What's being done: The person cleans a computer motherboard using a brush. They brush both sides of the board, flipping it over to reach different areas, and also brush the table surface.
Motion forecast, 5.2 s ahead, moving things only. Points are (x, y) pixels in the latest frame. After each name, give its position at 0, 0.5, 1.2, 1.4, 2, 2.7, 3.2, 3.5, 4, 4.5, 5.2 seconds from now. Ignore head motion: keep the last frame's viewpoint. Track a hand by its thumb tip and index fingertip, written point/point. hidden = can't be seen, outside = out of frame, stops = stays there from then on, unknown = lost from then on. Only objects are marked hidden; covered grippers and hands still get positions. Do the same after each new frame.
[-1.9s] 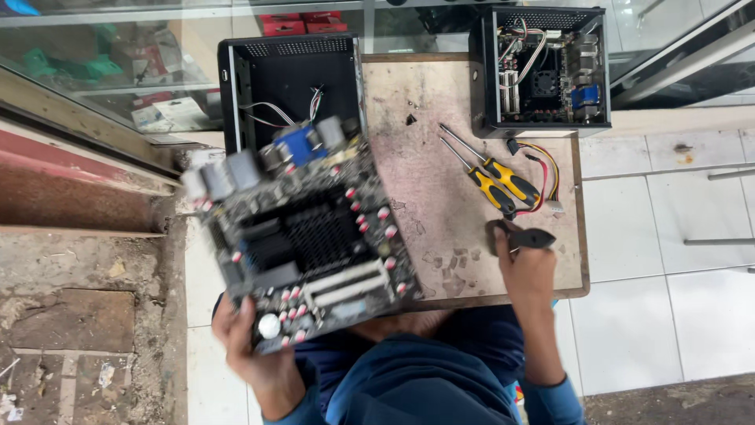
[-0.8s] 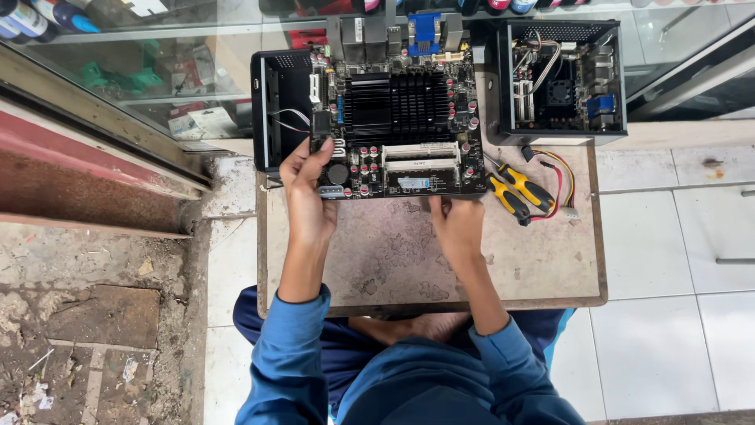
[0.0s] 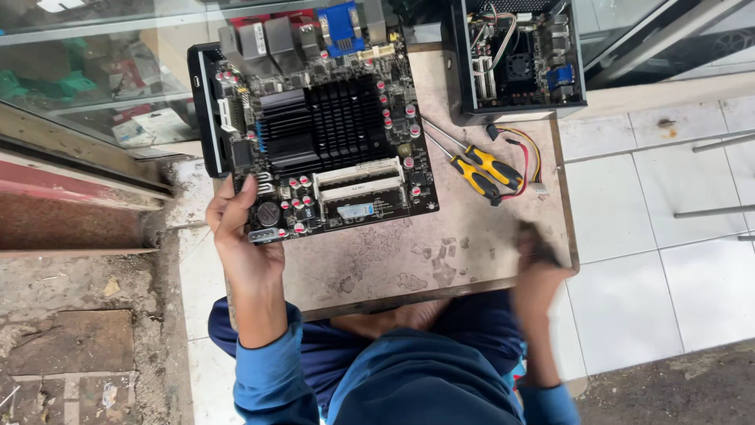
black motherboard with heatsink: (321, 128) (313, 148) (334, 172) (335, 189) (383, 238) (385, 224) stops
black-handled paintbrush: (537, 248) (449, 257) (462, 253) (633, 253) (661, 244) (609, 229) (409, 197) (384, 191) (441, 186) (389, 189) (444, 185)
left hand: (248, 190)/(231, 196) (239, 208)/(221, 216) (269, 225)/(251, 226) (282, 239)/(268, 232) (342, 263)/(347, 263) (390, 283)/(325, 229) (404, 264)/(356, 232) (400, 242)/(373, 225) stops
right hand: (512, 245)/(511, 253) (431, 281)/(429, 287) (448, 279)/(441, 257) (600, 246)/(594, 246) (653, 230)/(644, 232) (589, 233)/(595, 235) (397, 203)/(385, 199) (378, 203)/(373, 202) (428, 202)/(445, 196) (372, 204)/(356, 197) (436, 203)/(447, 202)

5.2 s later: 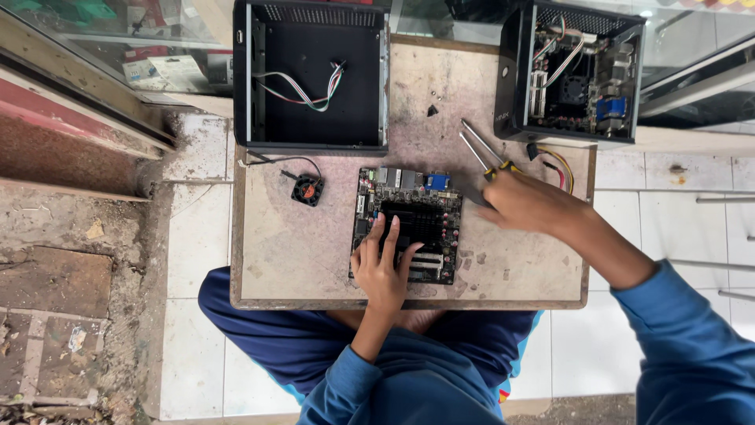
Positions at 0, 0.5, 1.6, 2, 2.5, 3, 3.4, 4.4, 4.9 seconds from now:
black-handled paintbrush: (481, 197) (421, 242) (447, 234) (429, 233) (453, 199) (431, 250) (425, 250) (505, 246) (482, 270)
left hand: (425, 249)/(397, 225) (419, 248)/(366, 229) (424, 247)/(388, 224) (422, 252)/(371, 228) (423, 253)/(371, 229) (422, 254)/(370, 230) (421, 255)/(370, 231) (415, 256)/(397, 209) (413, 253)/(398, 209)
right hand: (469, 213)/(480, 214) (410, 252)/(402, 247) (454, 240)/(456, 244) (423, 246)/(422, 244) (421, 211)/(410, 190) (432, 242)/(410, 231) (420, 251)/(398, 234) (480, 242)/(477, 233) (468, 266)/(458, 254)

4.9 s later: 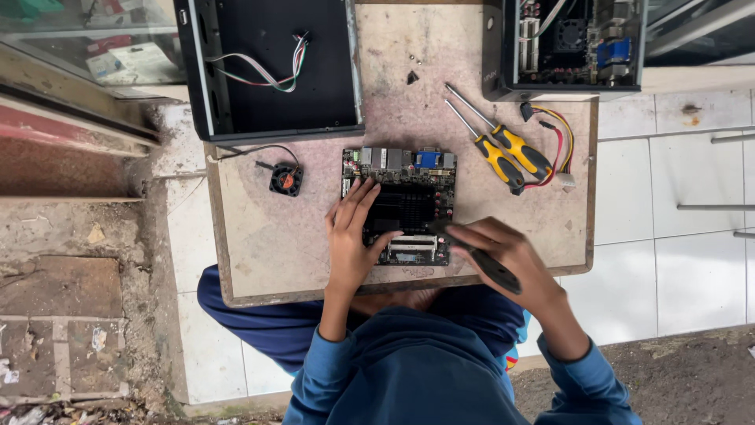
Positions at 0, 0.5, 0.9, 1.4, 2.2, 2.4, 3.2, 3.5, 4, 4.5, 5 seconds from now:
black-handled paintbrush: (474, 253) (419, 296) (437, 302) (449, 282) (447, 172) (441, 171) (353, 222) (340, 218) (346, 233) (344, 232) (353, 283)
left hand: (403, 238)/(382, 194) (377, 234)/(375, 194) (372, 222)/(377, 197) (369, 223)/(378, 200) (403, 233)/(376, 200) (399, 232)/(368, 197) (391, 234)/(301, 200) (389, 237)/(301, 198) (389, 266)/(320, 228) (367, 260)/(328, 227) (350, 253)/(328, 226)
right hand: (459, 250)/(448, 238) (403, 286)/(397, 274) (426, 286)/(412, 269) (433, 273)/(429, 258) (435, 191)/(438, 192) (432, 189)/(446, 189) (337, 213)/(343, 218) (330, 235)/(333, 240) (333, 243)/(335, 240) (330, 248)/(340, 254) (355, 273)/(360, 272)

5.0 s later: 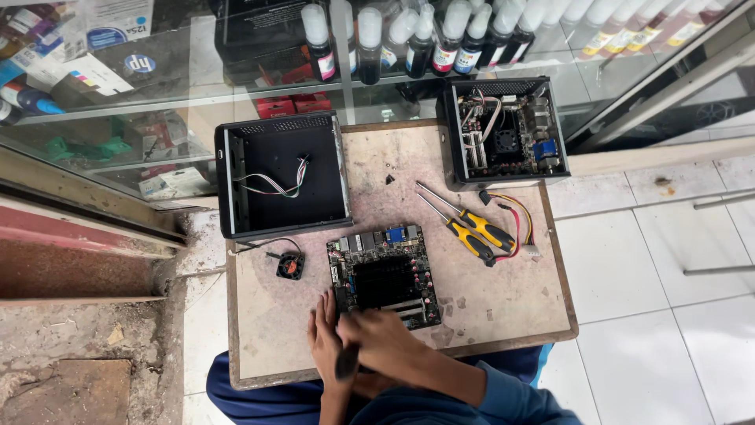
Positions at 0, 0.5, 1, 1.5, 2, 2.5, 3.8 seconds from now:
black-handled paintbrush: (347, 354) (400, 341) (470, 326) (498, 320) (499, 262) (360, 284) (395, 245)
left hand: (346, 329)/(326, 305) (375, 351)/(361, 308) (387, 346)/(365, 307) (404, 344)/(364, 299) (422, 319)/(411, 292) (417, 321)/(405, 303) (412, 317)/(406, 301)
right hand: (349, 344)/(353, 343) (374, 350)/(370, 337) (444, 324)/(443, 313) (472, 311)/(470, 302) (461, 258)/(464, 247) (352, 284)/(338, 277) (372, 252)/(366, 243)

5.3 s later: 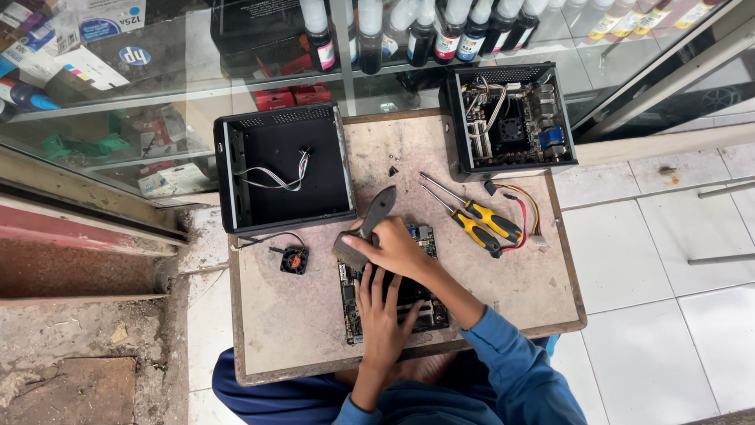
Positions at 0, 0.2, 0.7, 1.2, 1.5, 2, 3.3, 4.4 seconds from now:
black motherboard with heatsink: (392, 283) (398, 296) (397, 296) (396, 297) (395, 295) (395, 294) (399, 293) (402, 297)
black-handled paintbrush: (366, 230) (365, 234) (346, 219) (347, 224) (354, 242) (407, 216) (452, 204) (479, 221)
left hand: (422, 305)/(402, 281) (426, 316)/(409, 287) (428, 318)/(409, 289) (428, 319)/(408, 291) (428, 319)/(407, 293) (429, 320)/(410, 290) (431, 318)/(411, 290) (403, 260)/(364, 249)
right hand: (346, 248)/(349, 242) (347, 257)/(350, 250) (332, 239)/(324, 230) (338, 244)/(350, 239) (343, 246)/(354, 248) (390, 224)/(395, 230) (430, 209)/(439, 221) (463, 231)/(468, 224)

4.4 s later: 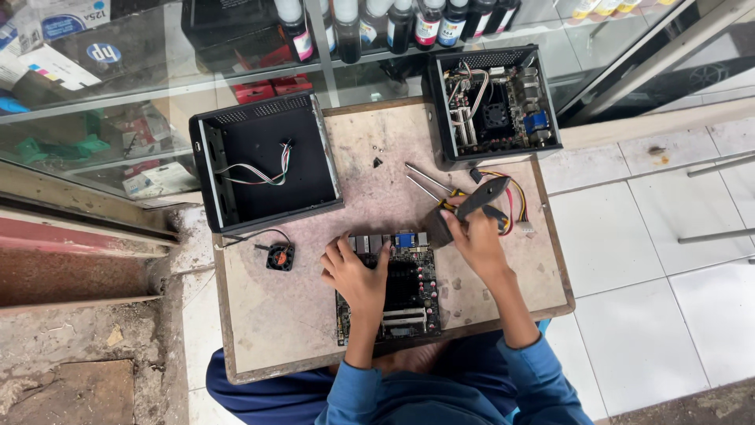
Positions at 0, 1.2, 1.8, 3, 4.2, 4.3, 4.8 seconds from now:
black motherboard with heatsink: (389, 289) (405, 304) (392, 317) (421, 290) (411, 291) (410, 292) (403, 304)
black-handled paintbrush: (462, 210) (505, 274) (470, 276) (406, 324) (433, 322) (420, 322) (574, 283)
left hand: (389, 252)/(349, 243) (418, 321)/(337, 304) (396, 339)/(369, 304) (378, 323)/(370, 308) (386, 326)/(368, 303) (383, 324)/(369, 303) (398, 337)/(371, 305)
right hand: (447, 220)/(452, 213) (510, 269)/(499, 259) (441, 284)/(431, 266) (382, 331)/(370, 303) (417, 311)/(411, 291) (399, 318)/(393, 297) (559, 265)/(554, 256)

